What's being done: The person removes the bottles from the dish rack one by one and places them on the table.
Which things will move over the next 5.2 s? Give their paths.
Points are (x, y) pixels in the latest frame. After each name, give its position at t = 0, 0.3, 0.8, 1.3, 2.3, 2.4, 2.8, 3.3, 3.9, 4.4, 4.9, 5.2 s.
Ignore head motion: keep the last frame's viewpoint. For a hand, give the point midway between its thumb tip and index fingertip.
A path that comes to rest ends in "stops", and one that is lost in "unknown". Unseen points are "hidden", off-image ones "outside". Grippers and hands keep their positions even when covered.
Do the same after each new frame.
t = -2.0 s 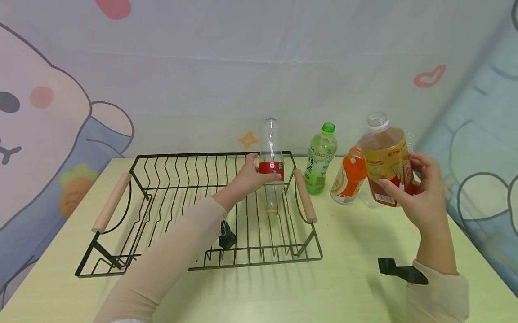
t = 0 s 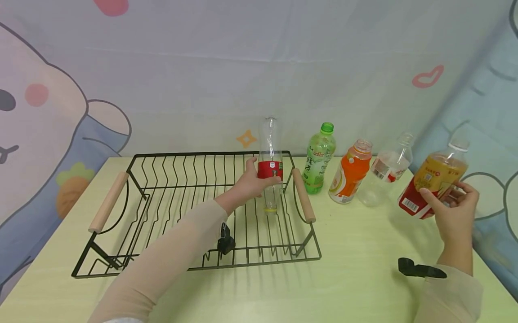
iced tea bottle with yellow and red label: (434, 181) (432, 187) (426, 194) (422, 196) (419, 197) stops
clear bottle with red label and yellow neck ring: (270, 166) (270, 165) (270, 166) (270, 164) (273, 157) (273, 156) (268, 155) (262, 159) (256, 162) (260, 160) (268, 164) (271, 165)
left hand: (266, 166) (266, 166) (266, 166) (266, 165) (268, 158) (268, 158) (264, 156) (258, 161) (253, 164) (256, 162) (263, 167) (266, 168)
right hand: (425, 184) (424, 187) (419, 191) (412, 195) (409, 197) (409, 197) (419, 193) (438, 184) (449, 166) (429, 155) (395, 153) (378, 150)

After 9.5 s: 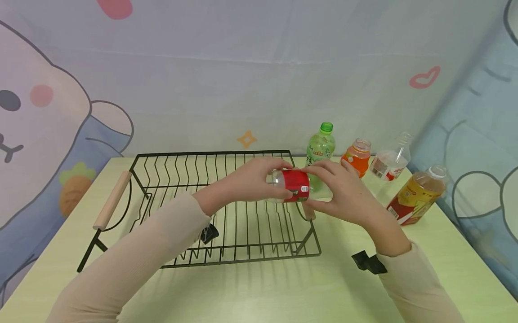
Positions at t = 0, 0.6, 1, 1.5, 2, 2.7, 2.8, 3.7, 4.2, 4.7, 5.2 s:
clear bottle with red label and yellow neck ring: (299, 185) (313, 180) (324, 178) (339, 174) (344, 173) (354, 176) (354, 177) (351, 184) stops
left hand: (288, 180) (287, 181) (276, 189) (265, 206) (258, 223) (262, 242) (262, 243) stops
right hand: (300, 186) (314, 182) (324, 181) (335, 180) (342, 179) (349, 180) (349, 181) (343, 185) stops

